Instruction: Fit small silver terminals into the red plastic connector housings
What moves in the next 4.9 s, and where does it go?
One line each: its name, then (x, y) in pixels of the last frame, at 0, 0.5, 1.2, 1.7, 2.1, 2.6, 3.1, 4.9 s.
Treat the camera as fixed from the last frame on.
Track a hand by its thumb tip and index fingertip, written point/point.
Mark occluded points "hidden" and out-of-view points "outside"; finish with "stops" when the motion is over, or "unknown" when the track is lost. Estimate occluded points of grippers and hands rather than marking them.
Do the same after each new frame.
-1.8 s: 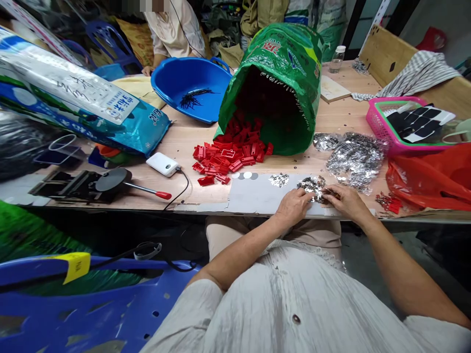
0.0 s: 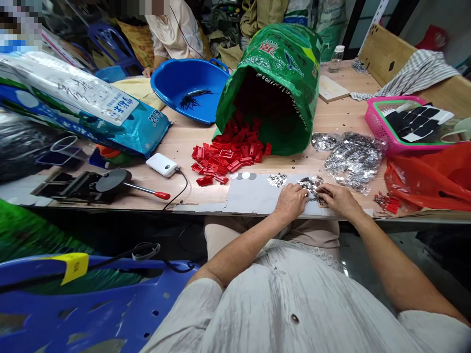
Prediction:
left hand: (308, 198)/(307, 195) (313, 192)/(312, 193) (312, 192)/(309, 194) (316, 191)/(316, 190) (314, 190)/(314, 192) (315, 188)/(316, 193) (313, 189)/(316, 189) (292, 232)/(293, 230)
right hand: (320, 194)/(316, 192) (320, 193)/(317, 189) (321, 191)/(319, 190) (319, 187)/(319, 186) (320, 186)/(319, 185) (321, 185)/(320, 183) (320, 186)/(318, 184) (302, 234)/(301, 232)

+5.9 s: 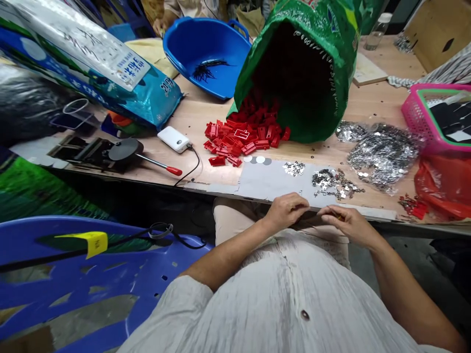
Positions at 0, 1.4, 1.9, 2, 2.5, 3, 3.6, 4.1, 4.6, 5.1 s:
pile of small silver terminals: (329, 182) (317, 183) stops
left hand: (308, 207)/(308, 209) (312, 182)/(311, 179) (307, 182)/(308, 184) (308, 183)/(308, 184) (310, 175)/(311, 175) (308, 172)/(309, 172) (315, 184)/(312, 184) (313, 183)/(312, 183) (309, 180)/(311, 179) (310, 181)/(313, 179)
right hand: (322, 217)/(317, 217) (324, 179)/(321, 179) (319, 181)/(321, 179) (320, 179)/(320, 180) (324, 179)/(321, 179) (320, 180)/(318, 179) (323, 177)/(321, 178) (324, 177)/(322, 179) (320, 177)/(319, 178) (322, 180)/(317, 180)

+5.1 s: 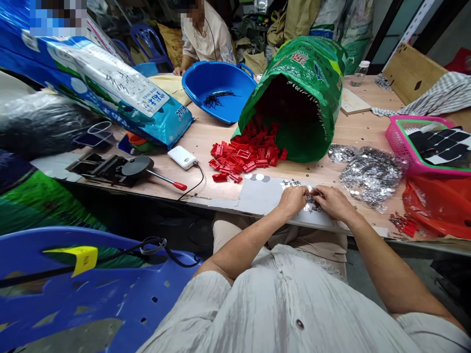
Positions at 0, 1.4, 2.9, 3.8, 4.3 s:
pile of small silver terminals: (312, 202) (316, 198) (319, 198) stops
left hand: (306, 198)/(308, 196) (308, 191)/(309, 192) (310, 188)/(310, 189) (315, 186)/(315, 187) (314, 186)/(317, 187)
right hand: (316, 197)/(312, 197) (321, 190)/(320, 189) (322, 188)/(317, 186) (325, 187)/(321, 184) (326, 186)/(324, 184)

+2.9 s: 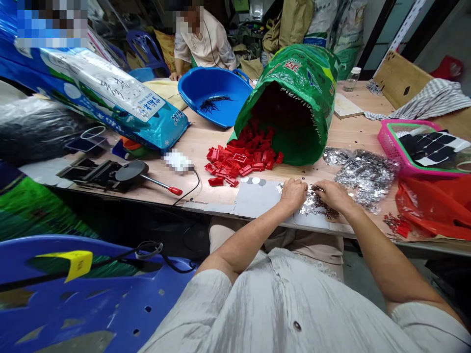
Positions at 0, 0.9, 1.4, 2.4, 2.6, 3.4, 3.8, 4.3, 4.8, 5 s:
left hand: (305, 191)/(306, 192) (310, 189)/(311, 190) (310, 189)/(312, 190) (311, 190)/(312, 191) (313, 189)/(310, 189) (312, 192)/(313, 194) (314, 193)/(315, 194) (320, 192)/(322, 191) stops
right hand: (317, 190)/(312, 189) (320, 190)/(317, 187) (321, 189)/(320, 187) (328, 188)/(324, 187) (323, 190)/(321, 190) (328, 193)/(326, 194) (329, 192)/(327, 193) (328, 192)/(325, 192) (330, 191)/(329, 189) (330, 190)/(330, 188)

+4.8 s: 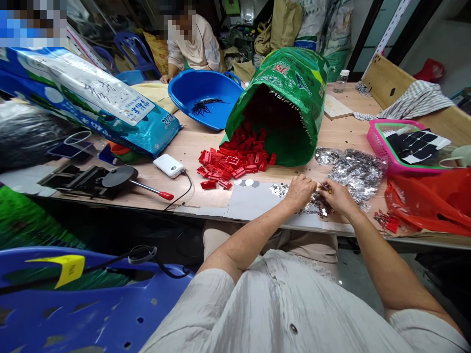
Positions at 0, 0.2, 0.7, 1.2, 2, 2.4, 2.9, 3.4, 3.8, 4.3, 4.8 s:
pile of small silver terminals: (316, 203) (316, 203) (316, 203) (316, 203) (309, 201) (308, 201) (305, 200) (304, 200) (306, 201) (310, 200) (313, 200)
left hand: (311, 190)/(313, 191) (309, 191)/(311, 189) (312, 189)/(314, 186) (310, 188)/(312, 189) (302, 189)/(303, 191) (300, 191)/(301, 192) (296, 192)/(298, 193) (292, 195)/(295, 197) (290, 198)/(290, 199) (304, 201)/(306, 199) (304, 199)/(305, 201)
right hand: (322, 191)/(320, 188) (322, 190)/(321, 187) (320, 189)/(319, 188) (318, 189)/(316, 187) (311, 188)/(310, 187) (310, 188)/(308, 188) (306, 195)/(305, 195) (307, 194)/(306, 193) (317, 197)/(315, 197) (318, 202)/(317, 202) (322, 202)/(321, 204)

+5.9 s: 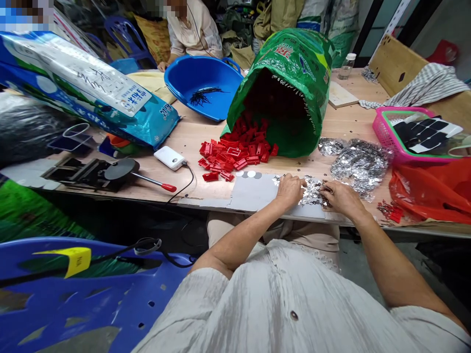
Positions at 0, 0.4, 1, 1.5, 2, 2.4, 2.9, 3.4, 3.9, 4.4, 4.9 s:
left hand: (304, 190)/(306, 189) (307, 198)/(309, 197) (296, 197)/(298, 195) (300, 203)/(300, 202) (292, 191)/(294, 187) (294, 191)/(294, 191) (292, 190)/(293, 191) (295, 192)/(294, 191) stops
right hand: (324, 192)/(322, 193) (321, 198)/(318, 198) (317, 203)/(316, 204) (322, 211)/(313, 206) (330, 201)/(324, 197) (335, 192)/(331, 188) (319, 188)/(315, 187) (327, 188)/(324, 187) (325, 188)/(325, 188) (321, 183)/(319, 181) (322, 185)/(320, 185)

